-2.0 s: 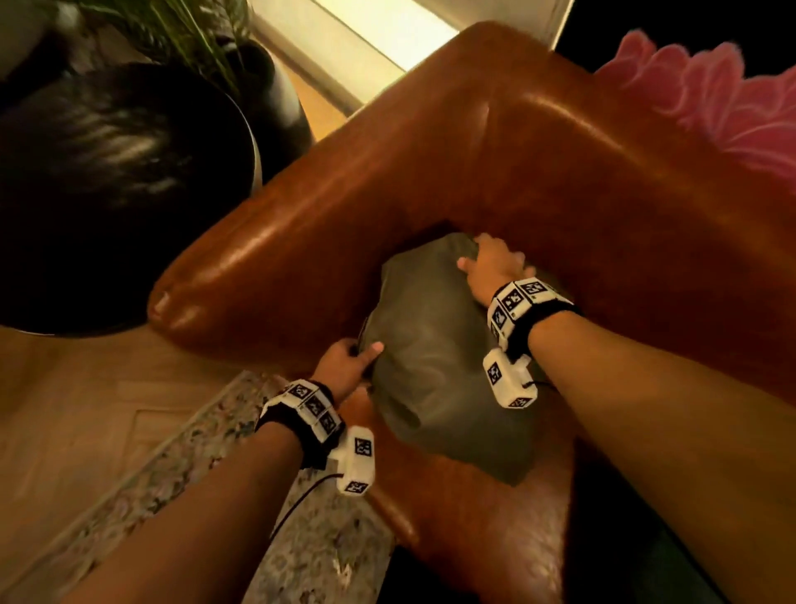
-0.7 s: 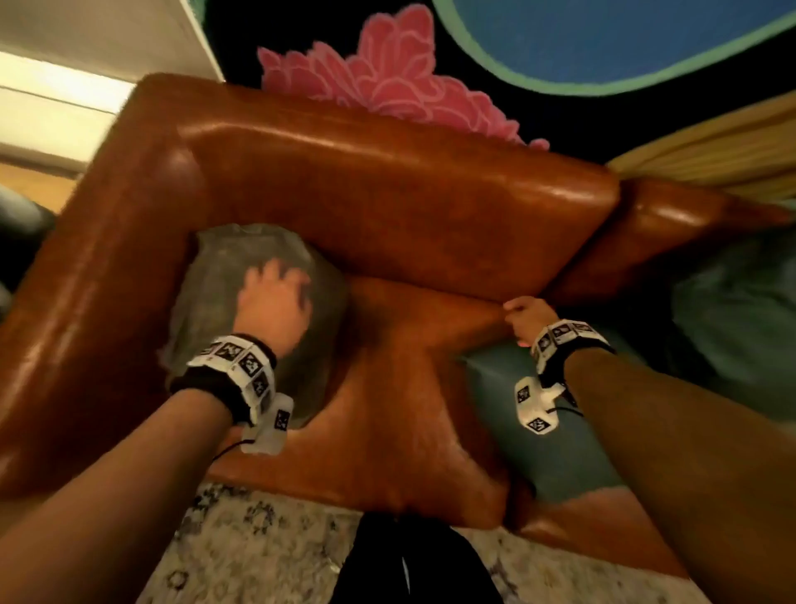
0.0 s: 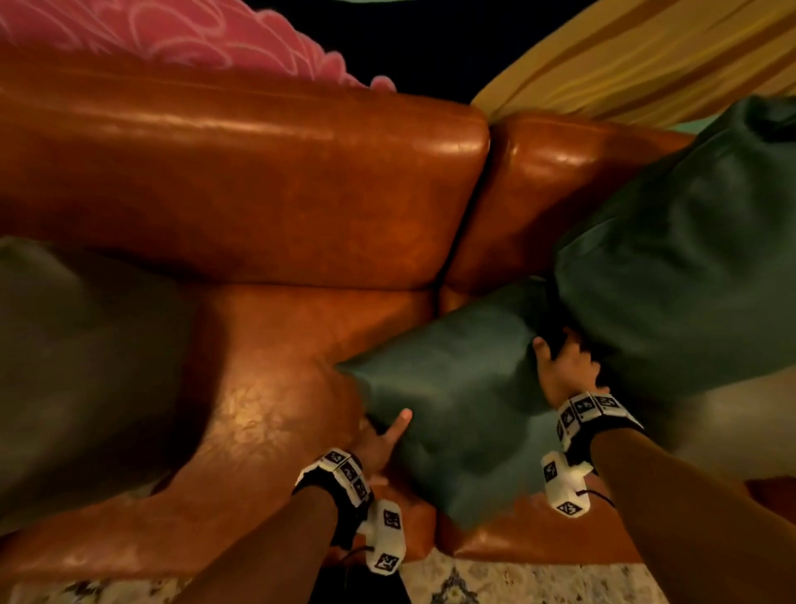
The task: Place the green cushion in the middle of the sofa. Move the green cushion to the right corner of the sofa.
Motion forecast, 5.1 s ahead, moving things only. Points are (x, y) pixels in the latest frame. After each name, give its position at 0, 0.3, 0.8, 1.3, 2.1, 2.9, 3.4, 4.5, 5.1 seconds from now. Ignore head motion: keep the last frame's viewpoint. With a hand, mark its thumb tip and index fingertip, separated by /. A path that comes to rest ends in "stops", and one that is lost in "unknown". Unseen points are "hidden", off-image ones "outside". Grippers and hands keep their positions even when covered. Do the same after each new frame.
green cushion: (466, 399) (441, 412) (361, 404) (307, 289) (306, 317) (301, 299) (298, 301) (445, 320) (445, 320)
green cushion: (690, 255) (690, 255) (690, 255) (690, 255) (690, 255) (690, 255) (690, 255) (730, 263) (661, 312)
gray cushion: (734, 430) (734, 430) (734, 430) (734, 430) (734, 430) (734, 430) (734, 430) (734, 430) outside
left hand: (411, 404)/(387, 400) (344, 364)/(327, 372) (275, 365)/(279, 378) (194, 327)/(149, 263) (151, 292)/(172, 284) (214, 312)/(181, 273) (378, 193)/(360, 157) outside/(713, 182) (714, 302)/(685, 264)
right hand: (537, 340)/(565, 335) (490, 310)/(502, 321) (421, 363)/(449, 371) (393, 344)/(417, 296) (438, 278)/(424, 304) (344, 324)/(401, 292) (551, 270)/(608, 233) (678, 409)/(737, 356) outside

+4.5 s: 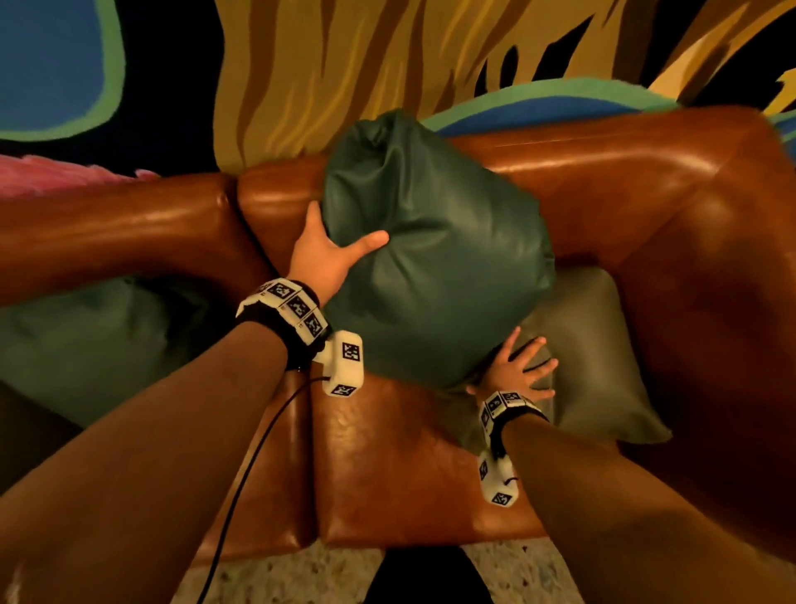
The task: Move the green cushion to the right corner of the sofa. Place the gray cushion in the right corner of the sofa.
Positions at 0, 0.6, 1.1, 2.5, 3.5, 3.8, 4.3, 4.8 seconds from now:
green cushion: (429, 255) (362, 304) (417, 307) (457, 318) (576, 309) stops
gray cushion: (578, 355) (612, 314) (594, 336) (598, 354) (596, 385) (583, 361) (574, 358) (595, 363)
left hand: (386, 235)/(337, 203) (366, 300)/(337, 274) (480, 309)/(460, 265) (485, 308)/(462, 251) (679, 372)/(688, 298) (719, 335)/(680, 306) (640, 278)/(621, 277) (644, 258)/(617, 246)
right hand: (466, 388)/(516, 330) (687, 330)/(688, 310) (701, 308)/(711, 302) (660, 328)/(661, 277) (743, 349)/(754, 336) (663, 410)/(721, 360) (658, 387)/(713, 345) (719, 432)/(730, 451)

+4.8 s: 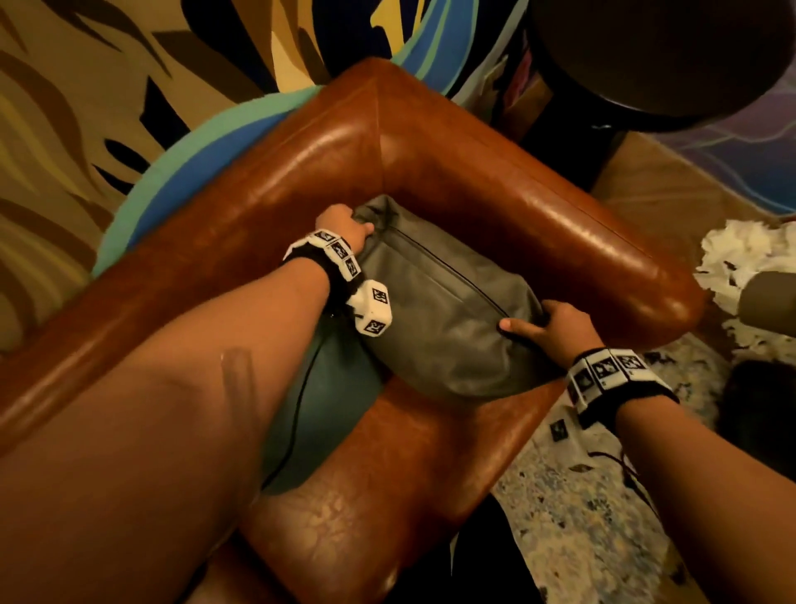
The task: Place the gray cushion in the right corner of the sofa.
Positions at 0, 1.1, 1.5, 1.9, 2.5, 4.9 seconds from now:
gray cushion: (445, 305) (456, 277) (459, 281) (455, 280) (466, 281) (453, 312)
left hand: (374, 226)/(354, 228) (476, 183)/(454, 198) (483, 191)/(440, 190) (472, 186)/(431, 194) (471, 185)/(450, 181) (379, 300)/(371, 322)
right hand: (506, 322)/(531, 324) (530, 337)/(520, 340) (518, 357)/(518, 362) (511, 369)/(503, 353) (561, 365)/(553, 363) (449, 261)/(447, 277)

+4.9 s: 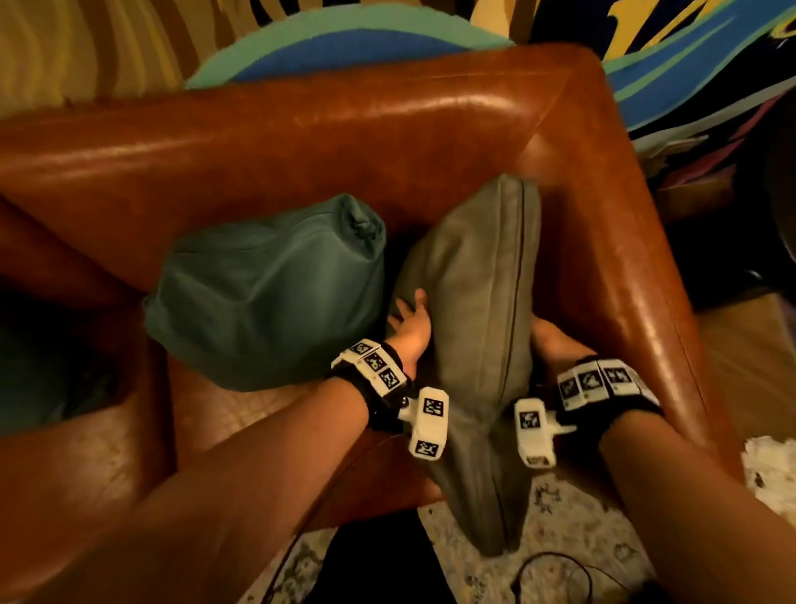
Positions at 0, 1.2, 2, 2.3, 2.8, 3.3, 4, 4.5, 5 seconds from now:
gray cushion: (479, 349) (484, 330) (463, 327) (475, 334) (462, 335) (480, 386) (465, 375) (469, 367) (482, 382)
left hand: (420, 289)/(398, 301) (391, 308)/(390, 316) (484, 187)/(469, 214) (482, 183)/(472, 198) (475, 151)/(473, 211) (430, 265)/(423, 272) (409, 294)/(409, 290) (415, 258)/(411, 256) (417, 231)/(404, 224)
right hand: (511, 301)/(497, 312) (393, 378)/(394, 379) (487, 352)/(535, 313) (474, 338)/(532, 304) (460, 228)/(512, 216) (560, 347)/(585, 299) (571, 344)/(593, 298) (592, 342)/(610, 298) (613, 363)/(619, 320)

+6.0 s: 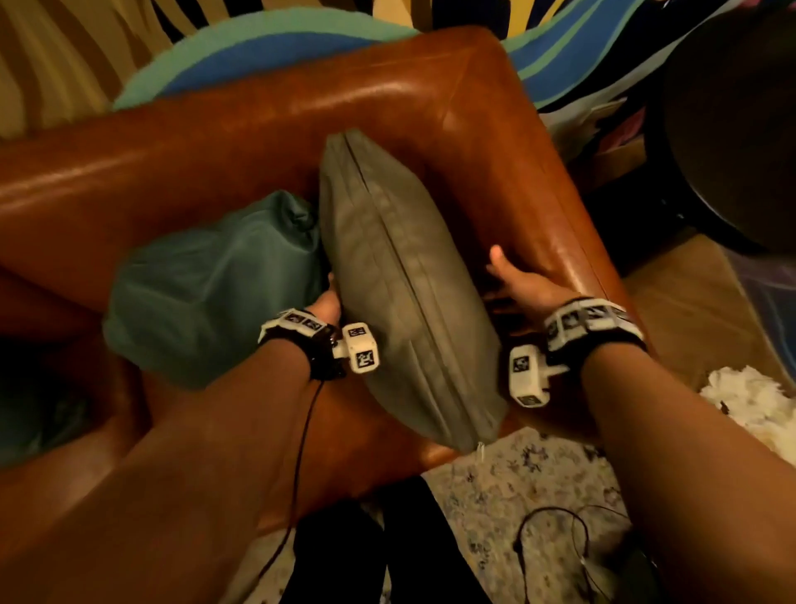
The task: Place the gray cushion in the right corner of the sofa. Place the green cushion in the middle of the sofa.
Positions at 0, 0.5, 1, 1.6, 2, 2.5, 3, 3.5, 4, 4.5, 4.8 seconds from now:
green cushion: (214, 293) (214, 293) (214, 293) (214, 293) (214, 293) (188, 308) (154, 293) (107, 303) (103, 304) (125, 288) (154, 282)
gray cushion: (404, 293) (414, 311) (415, 308) (434, 303) (404, 308) stops
left hand: (347, 276)/(360, 304) (348, 274)/(357, 304) (391, 178)/(381, 173) (402, 157)/(388, 162) (168, 201)/(178, 203) (141, 305)/(147, 315) (48, 267)/(57, 279) (5, 273)/(15, 283) outside (169, 267)/(169, 224) (216, 390)/(200, 324)
right hand: (475, 253)/(475, 277) (453, 273)/(465, 289) (388, 319)/(410, 266) (333, 360)/(348, 347) (305, 324)/(291, 324) (297, 277)/(307, 249) (298, 202)/(327, 203) (254, 199)/(268, 218) (242, 182)/(279, 204) (206, 390)/(206, 396) (237, 361)/(252, 297)

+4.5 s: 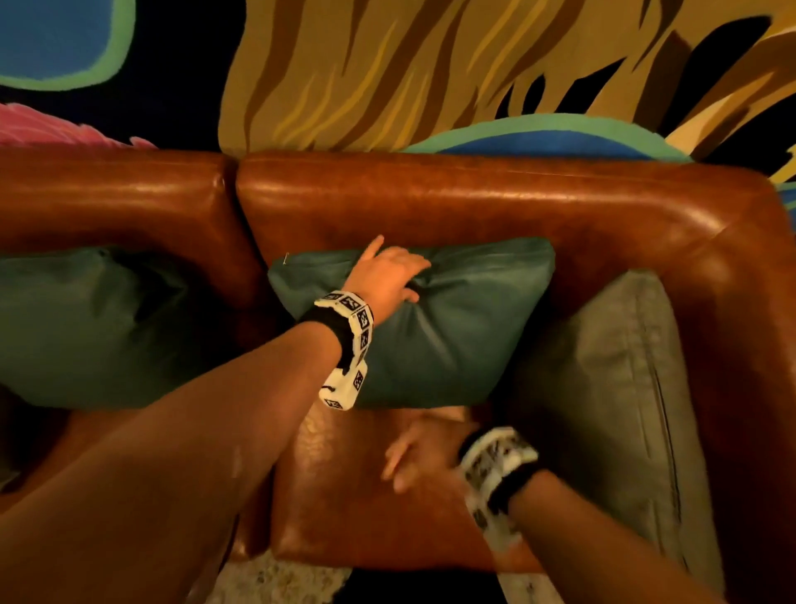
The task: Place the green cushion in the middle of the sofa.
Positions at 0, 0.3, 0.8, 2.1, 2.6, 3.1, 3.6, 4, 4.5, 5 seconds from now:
green cushion: (420, 321) (419, 317) (416, 290) (407, 332) (434, 310) (407, 316) (374, 330) (333, 321) (338, 326) (382, 330)
left hand: (414, 299)/(426, 262) (401, 423)/(415, 357) (390, 365)/(410, 285) (305, 285)/(288, 292) (294, 256)/(307, 259) (295, 368)/(294, 373) (267, 290)/(253, 294) (400, 260)/(376, 238) (384, 257)/(365, 248) (319, 289)/(263, 278)
right hand: (406, 423)/(398, 427) (431, 403)/(463, 348) (411, 358)/(446, 278) (514, 269)/(528, 260) (339, 278)/(352, 262) (370, 248)/(383, 259) (476, 294)/(508, 286) (471, 262)/(456, 264) (468, 361)/(471, 360) (510, 269)/(506, 269)

